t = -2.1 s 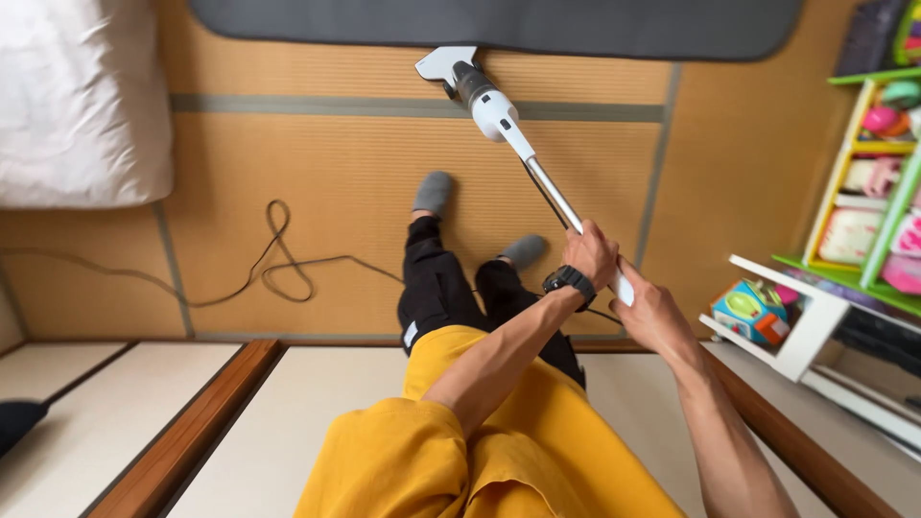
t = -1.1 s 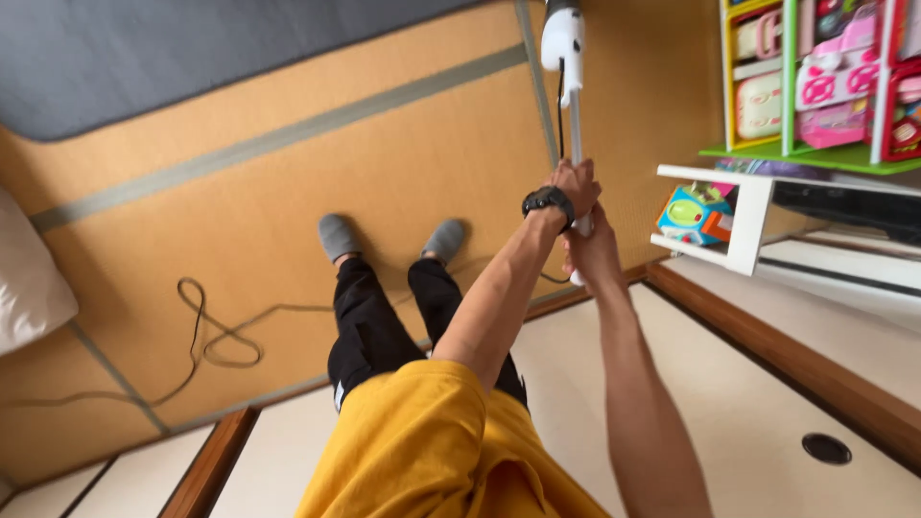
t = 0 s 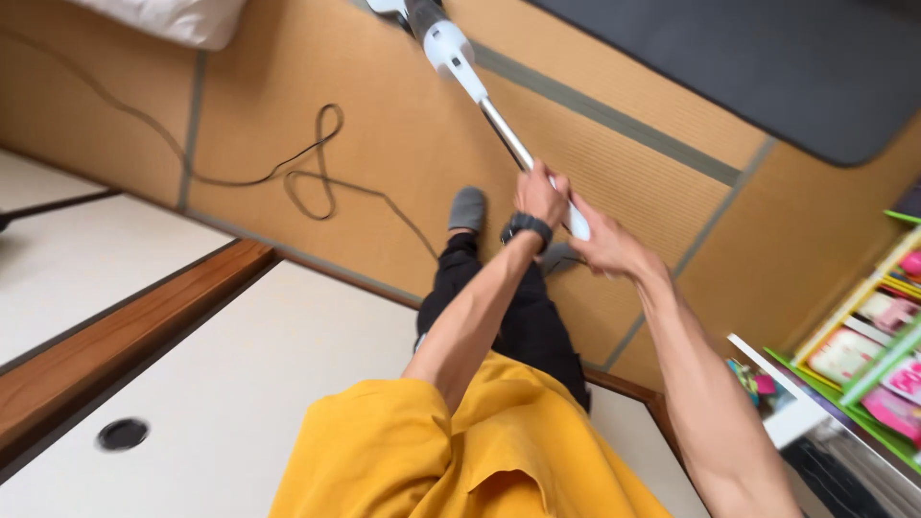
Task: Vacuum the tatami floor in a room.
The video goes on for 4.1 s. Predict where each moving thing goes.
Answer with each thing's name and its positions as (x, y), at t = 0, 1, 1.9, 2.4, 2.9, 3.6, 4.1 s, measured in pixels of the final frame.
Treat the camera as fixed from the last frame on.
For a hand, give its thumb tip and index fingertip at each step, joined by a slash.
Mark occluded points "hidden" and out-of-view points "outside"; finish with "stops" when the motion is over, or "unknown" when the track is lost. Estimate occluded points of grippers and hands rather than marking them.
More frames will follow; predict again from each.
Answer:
white stick vacuum cleaner: (466, 75) (554, 245) (477, 221) (243, 157) (411, 215) (422, 232) (224, 228)
left hand: (561, 176)/(550, 174) (685, 343)/(679, 339) (610, 271)/(603, 274) (363, 188)/(363, 188) (561, 263)/(557, 273) (572, 268)/(571, 277) (352, 199)/(359, 203)
right hand: (575, 242)/(568, 183) (713, 424)/(698, 365) (637, 348)/(610, 300) (369, 263)/(345, 215) (571, 344)/(544, 291) (588, 351)/(555, 303) (345, 266)/(314, 234)

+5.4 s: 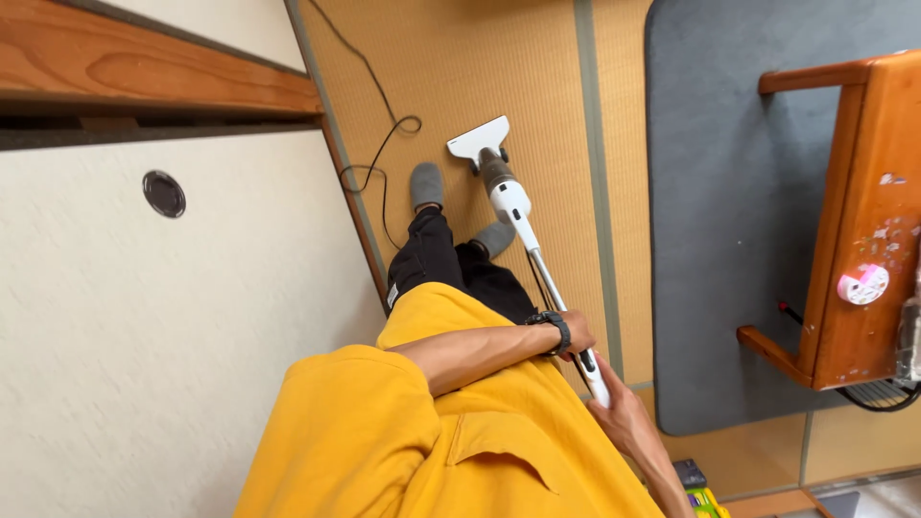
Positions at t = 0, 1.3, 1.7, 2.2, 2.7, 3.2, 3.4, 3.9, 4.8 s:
white stick vacuum cleaner: (520, 222) outside (520, 80) (690, 75) (742, 62) outside (761, 43) (704, 74) (691, 203)
left hand: (593, 339)/(580, 351) (472, 4)/(431, 4) (518, 232)/(491, 217) (606, 204)/(599, 192) (638, 149)/(641, 132) (741, 89)/(760, 41) (659, 143)/(659, 115) (600, 171)/(611, 139) (594, 268)/(603, 244)
right hand: (592, 399)/(599, 348) (465, 24)/outside (508, 249)/(543, 220) (594, 238)/(636, 217) (629, 149)/(662, 149) (738, 76)/(778, 70) (638, 155)/(670, 153) (600, 184)/(637, 178) (596, 310)/(634, 300)

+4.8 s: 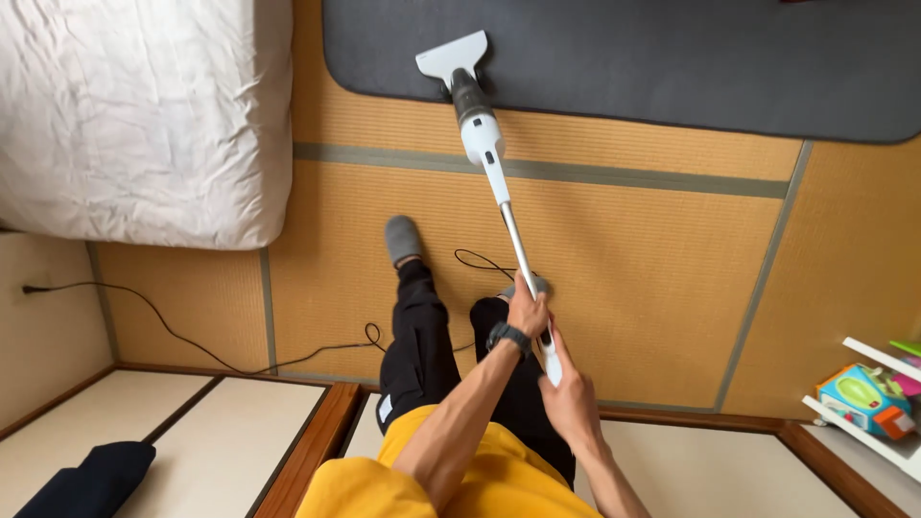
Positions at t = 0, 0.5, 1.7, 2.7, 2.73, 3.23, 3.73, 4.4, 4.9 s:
white stick vacuum cleaner: (492, 170) (493, 102) outside (638, 55) (636, 40) (654, 126) (660, 148) (700, 116) (665, 223)
left hand: (537, 285)/(518, 258) (539, 224)/(514, 202) (573, 138)/(553, 117) (606, 186)/(597, 170) (606, 171)/(595, 156) (625, 261)/(605, 214) (630, 288)/(615, 242) (647, 259)/(638, 212) (645, 368)/(638, 316)
right hand: (546, 368)/(556, 316) (559, 304)/(564, 248) (590, 198)/(610, 145) (640, 246)/(679, 205) (637, 233)/(670, 191) (651, 329)/(685, 285) (632, 348)/(666, 308) (670, 317)/(704, 279) (606, 441)/(637, 409)

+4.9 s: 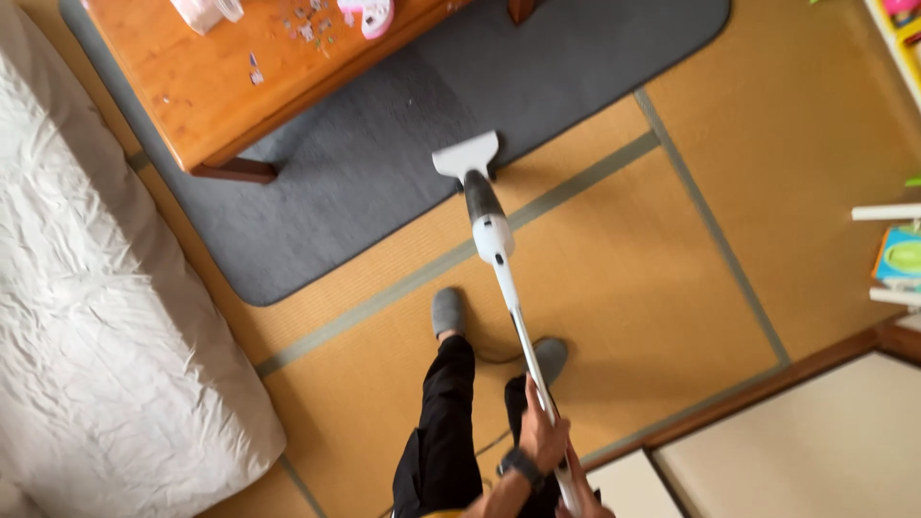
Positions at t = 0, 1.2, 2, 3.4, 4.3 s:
white stick vacuum cleaner: (502, 270) (514, 230) (516, 219) (722, 75) outside
left hand: (560, 418)/(522, 373) (554, 382)/(522, 333) (539, 366)/(513, 313) (779, 240)/(713, 194) outside
right hand: (573, 512)/(584, 461) (543, 454)/(558, 405) (517, 438)/(542, 391) (791, 304)/(825, 256) outside

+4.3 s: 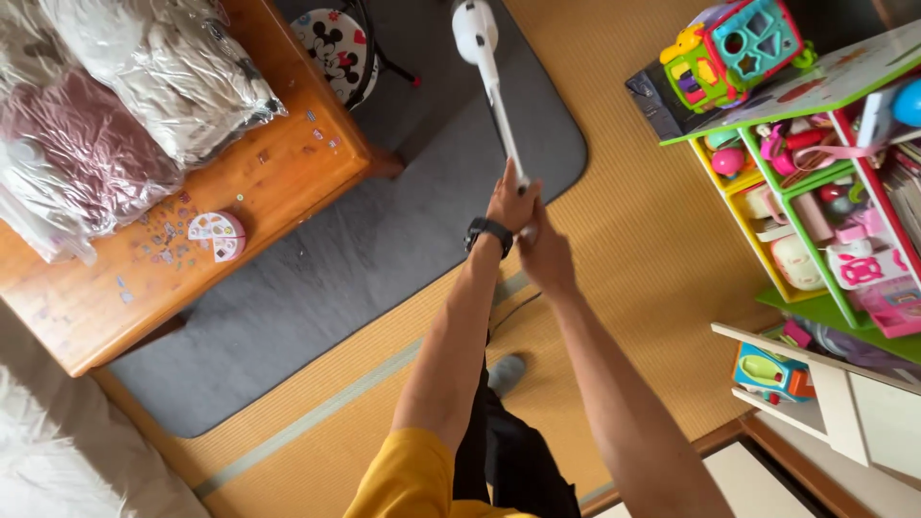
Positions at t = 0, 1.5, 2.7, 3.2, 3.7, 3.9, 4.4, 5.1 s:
white stick vacuum cleaner: (486, 66) (675, 361) (638, 293) (679, 268) (646, 247) (613, 165) (547, 91) (641, 362)
left hand: (540, 184)/(507, 155) (734, 485)/(696, 478) (708, 430)/(652, 406) (753, 383)/(719, 398) (725, 360)/(685, 362) (673, 269)/(630, 254) (610, 199)/(598, 200) outside
right hand: (517, 234)/(536, 189) outside outside/(729, 475) (783, 501)/(798, 437) (767, 466)/(774, 403) (711, 355)/(719, 302) (630, 264)/(638, 209) outside

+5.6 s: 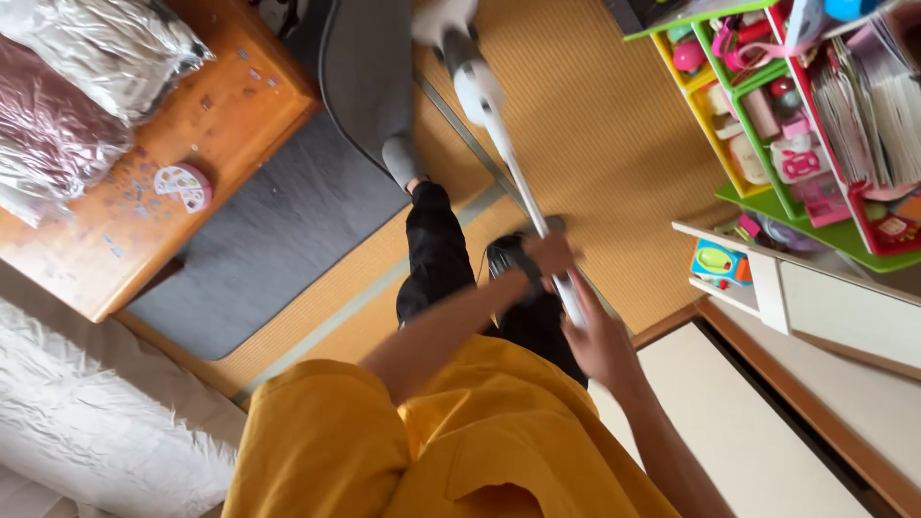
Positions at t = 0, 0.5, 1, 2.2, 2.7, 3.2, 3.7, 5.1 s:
white stick vacuum cleaner: (494, 124) outside (557, 176) outside outside outside outside (534, 44)
left hand: (574, 263)/(570, 264) (483, 93)/(458, 82) (588, 349)/(557, 308) (552, 38)/(538, 15) (629, 54)/(593, 15) (661, 73)/(602, 77) outside (648, 182)/(597, 189)
right hand: (562, 320)/(576, 266) (472, 161)/(483, 101) (555, 405)/(584, 360) (494, 55)/(541, 29) (599, 71)/(638, 13) (668, 136)/(669, 70) outside unknown

